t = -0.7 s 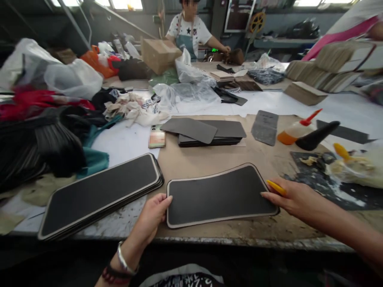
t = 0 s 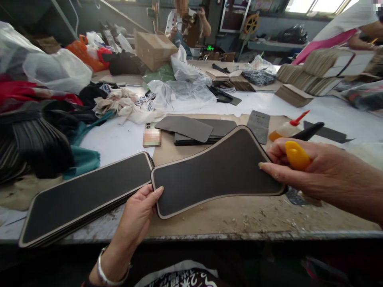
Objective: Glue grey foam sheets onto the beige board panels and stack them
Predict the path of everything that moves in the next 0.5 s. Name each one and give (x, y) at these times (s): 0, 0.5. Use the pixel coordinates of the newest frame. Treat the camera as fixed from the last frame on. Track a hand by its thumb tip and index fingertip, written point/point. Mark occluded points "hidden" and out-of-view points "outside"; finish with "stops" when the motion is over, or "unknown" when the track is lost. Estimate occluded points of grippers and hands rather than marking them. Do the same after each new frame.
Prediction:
yellow-handled glue brush: (297, 157) (278, 215)
beige panel faced with grey foam: (215, 174) (208, 207)
left hand: (168, 189)/(167, 186) (176, 203)/(171, 202)
right hand: (257, 167)/(279, 172) (252, 203)/(260, 209)

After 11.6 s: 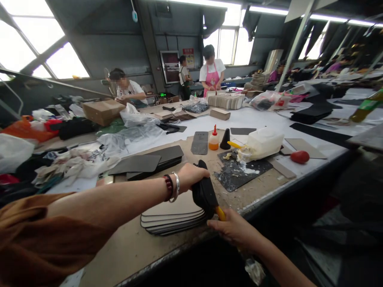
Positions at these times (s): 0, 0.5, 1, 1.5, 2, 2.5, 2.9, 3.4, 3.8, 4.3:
yellow-handled glue brush: (230, 229) (279, 213) (259, 202) (243, 190) (208, 172) (209, 174) (214, 177) (196, 164) (195, 169) (194, 159)
stack of black-backed beige panels: (180, 206) (187, 207) (187, 206) (181, 208) (162, 209) (177, 203) (175, 202) (174, 200) (178, 201) (153, 205)
single beige board panel: hidden (176, 192) (181, 196) (176, 199) (160, 200) (175, 195) (174, 196) (174, 196) (177, 197) (152, 202)
left hand: (212, 175)/(207, 177) (154, 188)/(141, 188) (155, 203)/(150, 196) (147, 207)/(141, 199) (131, 212)/(124, 206) unknown
right hand: (208, 222)/(211, 222) (257, 211)/(261, 217) (235, 188)/(245, 198) (218, 184)/(231, 190) (199, 176)/(209, 181) (199, 177)/(211, 181) (205, 179)/(216, 184) (191, 166)/(196, 167) (189, 170)/(197, 172) (186, 157)/(191, 159)

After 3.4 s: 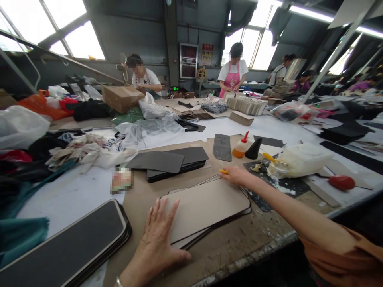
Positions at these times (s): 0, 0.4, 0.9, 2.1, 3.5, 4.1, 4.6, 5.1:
yellow-handled glue brush: (224, 172) (223, 178) (246, 173) (220, 201) (194, 233) (250, 195) (198, 242) (264, 223)
stack of black-backed beige panels: (202, 211) (206, 213) (197, 219) stops
single beige board panel: (203, 207) (207, 209) (198, 216) stops
left hand: (181, 252)/(175, 203) (180, 239)/(177, 203) (169, 245)/(168, 229) (166, 250)/(165, 238) (160, 252)/(167, 247) (159, 253)/(167, 248) (159, 256)/(167, 247) (160, 255)/(167, 250)
right hand: (220, 175)/(223, 175) (218, 178)/(224, 181) (238, 170)/(236, 171) (214, 201)/(213, 200) (192, 232)/(190, 230) (247, 192)/(246, 192) (201, 241)/(196, 238) (262, 222)/(261, 219)

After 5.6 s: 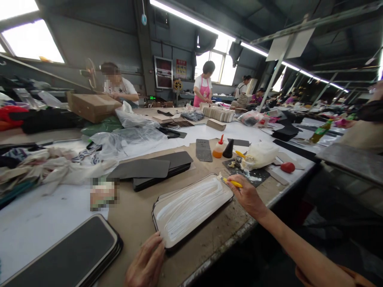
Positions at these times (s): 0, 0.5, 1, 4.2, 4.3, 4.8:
yellow-handled glue brush: (233, 183) (186, 213) (214, 207) (241, 190) (235, 185) (230, 186)
grey foam sheet: (139, 169) (139, 169) (139, 169) (196, 215) (194, 209) (197, 207)
left hand: (158, 254)/(166, 246) (158, 254)/(167, 245) (158, 254)/(167, 245) (166, 235)/(155, 261) (166, 229)/(156, 251) (162, 223)/(158, 239)
right hand: (229, 182)/(227, 182) (185, 219)/(179, 218) (215, 209)/(210, 207) (237, 195)/(242, 201) (231, 189)/(236, 194) (227, 189)/(229, 193)

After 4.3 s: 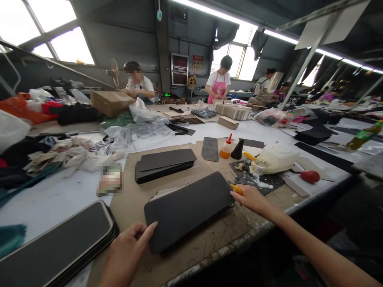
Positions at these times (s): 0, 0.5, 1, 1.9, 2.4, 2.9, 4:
yellow-handled glue brush: (238, 190) (232, 190) (231, 190) (237, 192) (232, 194) (237, 194) (232, 210)
single beige board panel: (192, 206) (192, 206) (192, 206) (192, 206) (192, 206) (188, 208) (175, 207)
grey foam sheet: (189, 209) (195, 208) (194, 209) (186, 212) (195, 198) (187, 208) (175, 206)
left hand: (156, 225)/(144, 245) (155, 218)/(149, 234) (156, 218)/(148, 235) (156, 216)/(152, 222) unknown
right hand: (232, 193)/(237, 199) (228, 193)/(231, 197) (228, 194)/(232, 198) (232, 195)/(236, 196) (231, 196)/(236, 199) (233, 195)/(236, 200) (223, 213)/(227, 221)

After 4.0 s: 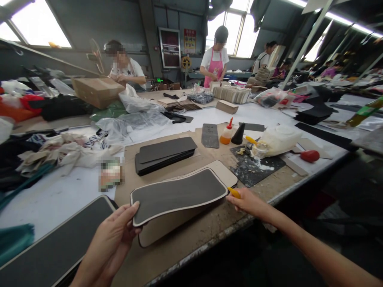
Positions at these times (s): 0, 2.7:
single beige board panel: (180, 196) (182, 217)
grey foam sheet: (180, 195) (182, 216)
left hand: (143, 204)/(141, 206) (148, 229)/(147, 228)
right hand: (228, 198)/(232, 204) (226, 190)/(231, 194)

